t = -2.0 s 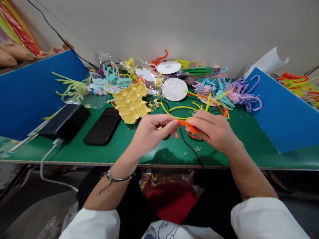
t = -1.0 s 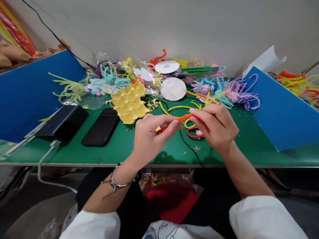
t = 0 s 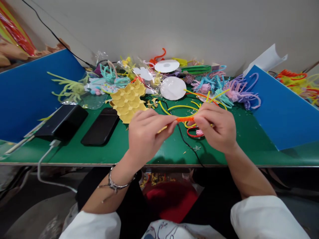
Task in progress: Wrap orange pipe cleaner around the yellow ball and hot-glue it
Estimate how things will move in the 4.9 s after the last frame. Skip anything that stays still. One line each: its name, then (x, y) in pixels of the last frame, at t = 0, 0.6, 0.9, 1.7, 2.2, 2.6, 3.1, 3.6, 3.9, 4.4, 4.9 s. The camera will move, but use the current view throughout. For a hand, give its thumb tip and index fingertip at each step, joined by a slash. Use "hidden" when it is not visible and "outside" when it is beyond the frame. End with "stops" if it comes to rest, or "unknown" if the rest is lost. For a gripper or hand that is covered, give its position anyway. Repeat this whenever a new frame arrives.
orange pipe cleaner: hidden hidden hidden hidden hidden hidden (188, 125) (183, 119) (183, 121) (187, 125) (183, 103)
left hand: (177, 120)/(179, 123) (176, 119)/(181, 131) (176, 118)/(175, 122) (173, 122)/(173, 135) (177, 119)/(175, 128) (176, 119)/(176, 134) (179, 126)/(177, 127) (172, 118)/(171, 125) (172, 119)/(171, 128) (175, 124)/(173, 128) (156, 107)/(155, 113)
right hand: (193, 117)/(190, 129) (195, 119)/(189, 116) (193, 113)/(189, 118) (190, 123)/(188, 128) (191, 115)/(194, 123) (191, 119)/(190, 115) (191, 114)/(196, 126) (186, 121)/(186, 121) (192, 118)/(186, 120) (191, 123)/(191, 130) (207, 101)/(205, 93)

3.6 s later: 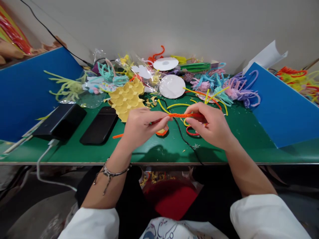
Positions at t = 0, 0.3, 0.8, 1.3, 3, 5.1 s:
orange pipe cleaner: hidden (179, 117) hidden (181, 101) (262, 98) (229, 110)
left hand: (170, 115)/(170, 123) (170, 117)/(170, 126) (174, 122)/(171, 126) (154, 105)/(153, 111) (160, 136)/(162, 113) (161, 131)/(164, 111)
right hand: (184, 118)/(185, 119) (191, 116)/(185, 118) (190, 121)/(189, 128) (206, 99)/(204, 90) (261, 97)/(283, 82) outside/(247, 2)

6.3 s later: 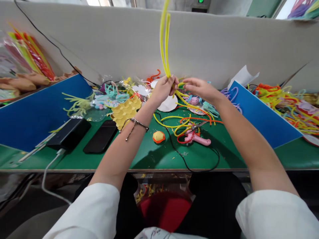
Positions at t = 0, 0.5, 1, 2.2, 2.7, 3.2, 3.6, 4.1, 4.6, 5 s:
long yellow pipe cleaners: (167, 70) (142, 67) hidden (156, 100) stops
red-handled scissors: (193, 128) (193, 128) (193, 128) (191, 116) (184, 123) (180, 123) (186, 124) (186, 123) (172, 116) (175, 119)
short folded yellow pipe cleaner: hidden hidden hidden (181, 118) (173, 126) (168, 124) (174, 125) (174, 123) (160, 118) (163, 120)
left hand: (174, 74)/(177, 84) (149, 70)/(154, 77) unknown
right hand: (182, 87)/(180, 84) (197, 95)/(199, 100) (211, 102)/(207, 107) (194, 135)/(195, 134) (183, 134)/(189, 144) (186, 136)/(187, 142) (189, 137)/(189, 142) (196, 133)/(197, 140) (221, 115)/(223, 123) (202, 126)/(203, 130)

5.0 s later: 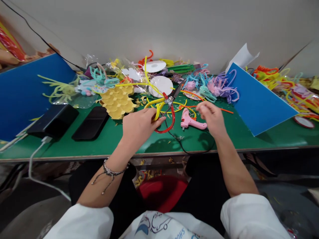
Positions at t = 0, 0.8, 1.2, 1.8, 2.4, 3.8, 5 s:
red-handled scissors: (169, 100) (180, 111) (180, 113) (179, 118) (180, 126) (181, 138) (171, 109)
short folded yellow pipe cleaner: (157, 102) (165, 113) (166, 116) (166, 119) (167, 120) (171, 123) (156, 110)
left hand: (163, 117)/(151, 120) (170, 125)/(161, 127) (170, 127)/(162, 130) (170, 129)/(162, 133) (167, 132)/(163, 133) (166, 131)/(164, 129) (162, 124)/(155, 121)
right hand: (198, 106)/(199, 111) (176, 116)/(179, 119) (182, 117)/(183, 124) (198, 109)/(195, 118) (186, 122)/(184, 124) (189, 117)/(194, 125) (169, 125)/(175, 136)

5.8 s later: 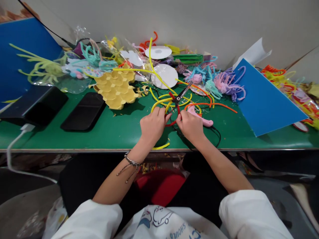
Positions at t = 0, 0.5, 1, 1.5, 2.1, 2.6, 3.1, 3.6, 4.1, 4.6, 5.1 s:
right hand: (178, 115)/(178, 119) (186, 111)/(187, 117) (248, 184)/(228, 181) (166, 171)/(168, 172) (167, 167)/(165, 165) (165, 163)/(167, 166) (163, 159)/(164, 161) (165, 160)/(166, 160) (163, 166)/(170, 166) (162, 165)/(157, 146) (166, 159)/(162, 162)

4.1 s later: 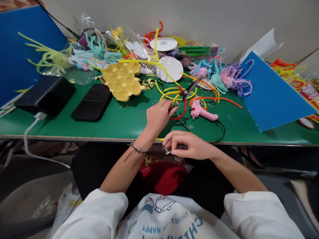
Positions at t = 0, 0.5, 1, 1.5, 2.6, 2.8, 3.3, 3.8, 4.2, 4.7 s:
red-handled scissors: (185, 94) (185, 94) (185, 93) (185, 94) (167, 69) (172, 80) stops
short folded yellow pipe cleaner: (171, 94) (171, 94) (172, 94) (172, 94) (194, 44) (187, 34) (183, 40) (200, 66) (185, 74) hidden
left hand: (175, 107)/(171, 105) (175, 107)/(171, 105) (176, 108)/(172, 104) (176, 108)/(171, 105) (163, 77)/(159, 75) (170, 63)/(172, 74) (175, 87)/(176, 96) (151, 148)/(149, 155) (145, 115)/(140, 118) (171, 92)/(166, 68)
right hand: (170, 155)/(176, 155) (169, 153)/(164, 136) (172, 149)/(168, 152) (170, 146)/(166, 142) (200, 53)/(194, 71) (193, 42)/(190, 62) (198, 46)/(192, 63) (208, 68)/(206, 75) (195, 83)/(191, 88) (214, 40)/(189, 37)

